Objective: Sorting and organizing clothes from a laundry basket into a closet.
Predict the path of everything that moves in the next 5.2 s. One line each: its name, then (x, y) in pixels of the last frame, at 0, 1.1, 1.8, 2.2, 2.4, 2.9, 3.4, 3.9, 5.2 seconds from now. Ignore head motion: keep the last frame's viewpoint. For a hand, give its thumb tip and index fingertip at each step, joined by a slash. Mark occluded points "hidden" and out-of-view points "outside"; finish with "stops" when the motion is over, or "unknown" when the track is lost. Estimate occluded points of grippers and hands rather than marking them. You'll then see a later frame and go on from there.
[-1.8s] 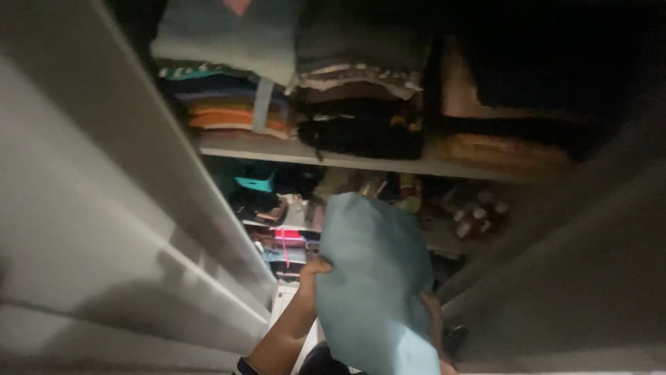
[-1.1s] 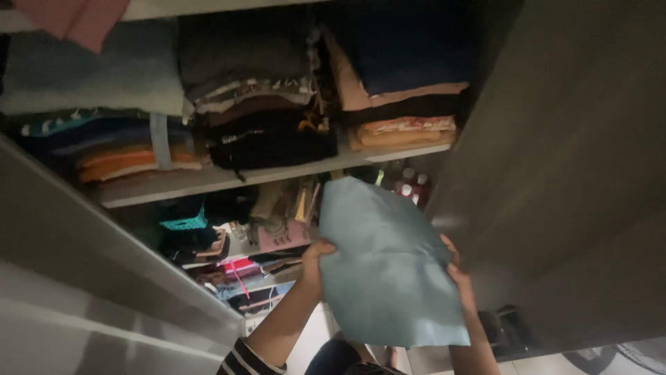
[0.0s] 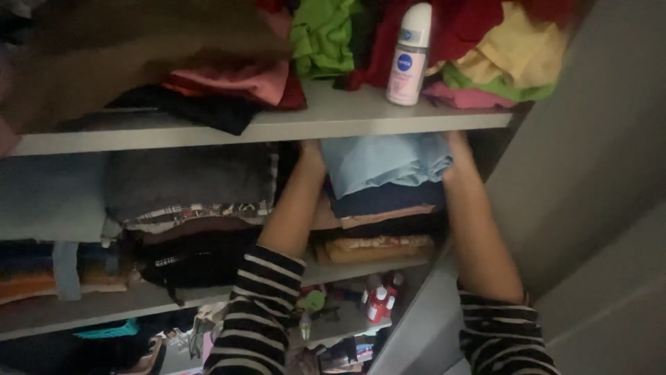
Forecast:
folded light blue garment: (385, 159) (361, 159) (377, 157) (388, 160) (380, 164) (380, 164) (380, 164) (380, 164) hidden
left hand: (319, 116)/(340, 114) (346, 183)/(328, 142) (365, 171)/(360, 143) (370, 179)/(369, 151) (381, 224)/(374, 186) (375, 224)/(366, 191) (374, 241)/(369, 211) (375, 257)/(371, 226) outside
right hand: (451, 116)/(434, 110) (408, 188)/(432, 145) (411, 163)/(416, 139) (413, 180)/(432, 155) (377, 226)/(405, 198) (373, 226)/(378, 197) (366, 241)/(381, 213) (370, 255)/(391, 225) outside

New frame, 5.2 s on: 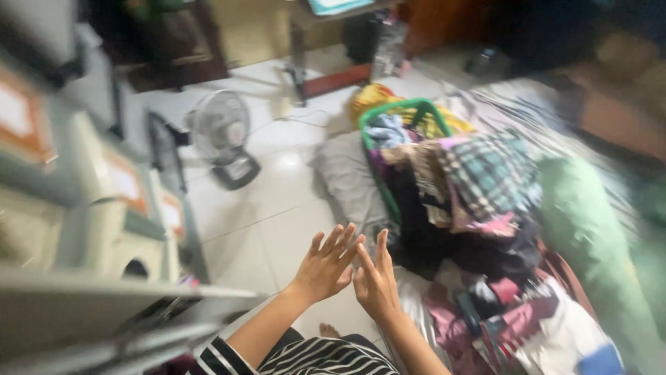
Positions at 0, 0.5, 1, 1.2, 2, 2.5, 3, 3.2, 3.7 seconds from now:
blue leaf-patterned pants: (387, 131) (387, 131) (387, 131) (387, 131) (388, 104) (415, 78) (458, 20) (471, 21) (508, 31)
left hand: (349, 265)/(361, 236) (367, 203)/(387, 173) (357, 143)/(367, 127) (362, 142)/(368, 132) (371, 132)/(377, 115) (418, 76)/(425, 61) outside (455, 3)/outside (444, 94)/(466, 83)
right hand: (361, 271)/(361, 243) (379, 201)/(387, 169) (367, 141)/(373, 128) (373, 138)/(375, 134) (398, 118)/(401, 116) (436, 46)/(435, 38) (487, 70)/(505, 62) (531, 54)/(550, 37) outside

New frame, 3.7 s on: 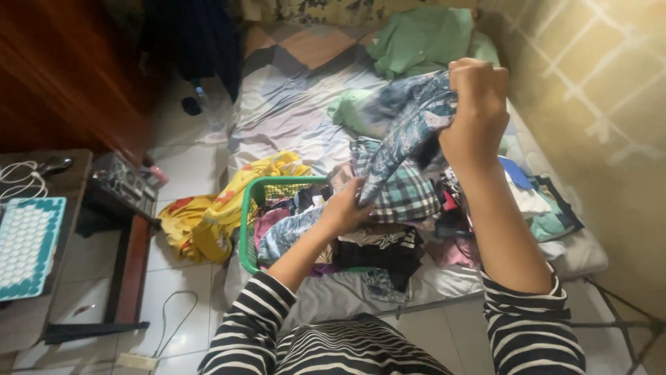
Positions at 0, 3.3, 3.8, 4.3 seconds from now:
blue leaf-patterned pants: (401, 141) (527, 171) (487, 157) (392, 182)
left hand: (375, 208)/(367, 180) (431, 206)/(440, 177) (405, 210)/(392, 177) (394, 206)/(365, 191)

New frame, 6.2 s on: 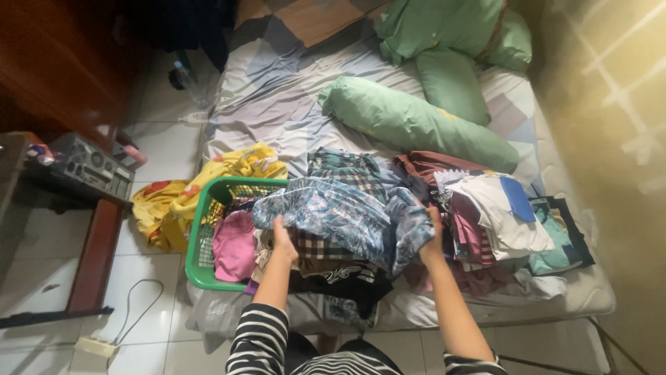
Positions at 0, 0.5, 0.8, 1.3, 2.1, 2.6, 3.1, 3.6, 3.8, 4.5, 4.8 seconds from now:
blue leaf-patterned pants: (349, 219) (408, 236) (440, 234) (398, 218) (337, 217) (388, 209) (386, 210) (399, 210) (373, 207) (429, 218) (534, 324)
left hand: (285, 215)/(297, 220) (272, 203)/(281, 199) (270, 204)/(279, 202) (206, 212)/(214, 201) (139, 218)/(138, 212) (322, 234)/(337, 226) (348, 239)/(356, 206) (278, 177)/(275, 166) (221, 176)/(219, 165) (417, 192)/(432, 179) (514, 301)/(536, 266)
right hand: (422, 212)/(416, 208) (522, 199)/(524, 198) (542, 200)/(544, 199) (584, 225)/(585, 223) (533, 175)/(533, 175) (483, 184)/(500, 184) (487, 191)/(505, 192) (534, 176)/(546, 183) (547, 177)/(559, 183) (462, 269)/(494, 240) outside

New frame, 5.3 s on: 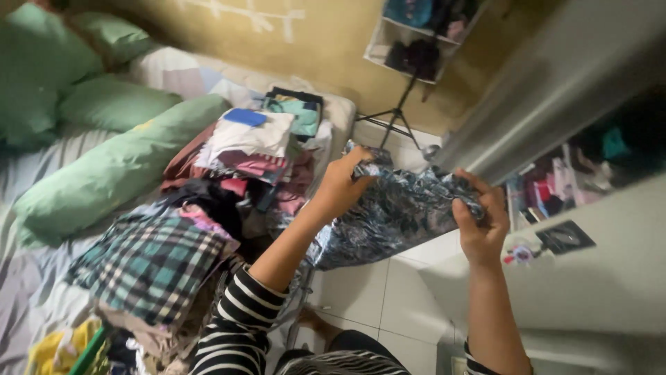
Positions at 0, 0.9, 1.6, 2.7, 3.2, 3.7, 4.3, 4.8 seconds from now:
blue leaf-patterned pants: (390, 214) (441, 158) (404, 127) (436, 97) (439, 85) (465, 86) (450, 88) (456, 78)
left hand: (372, 178)/(369, 159) (412, 60)/(416, 47) outside (443, 76)/(445, 72) (449, 54)/(448, 52) (467, 66)/(450, 66) (461, 60)/(444, 61) (427, 83)/(428, 78)
right hand: (456, 201)/(466, 200) (514, 200)/(514, 187) (520, 186)/(530, 184) (456, 69)/(470, 52) (496, 87)/(498, 79) (491, 73)/(493, 78) (480, 101)/(474, 96) (511, 36)/(509, 32)

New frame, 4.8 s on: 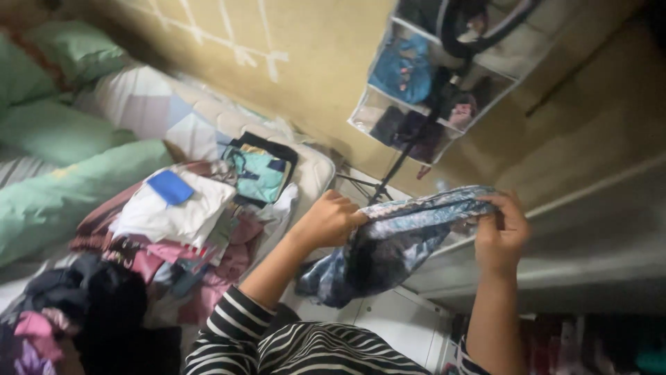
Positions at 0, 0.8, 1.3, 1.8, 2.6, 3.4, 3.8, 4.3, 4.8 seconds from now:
blue leaf-patterned pants: (390, 242) (359, 211) (329, 218) (303, 300) (251, 250) (258, 215) (264, 191) (310, 198) (343, 196)
left hand: (353, 230)/(356, 223) (223, 199)/(211, 207) (172, 159)/(175, 151) (210, 171)/(219, 150) (277, 202)/(266, 181) (187, 203)/(194, 186) (165, 169)/(162, 150) (205, 190)/(230, 171) (273, 198)/(282, 187)
right hand: (483, 205)/(480, 200) (537, 177)/(532, 158) unknown

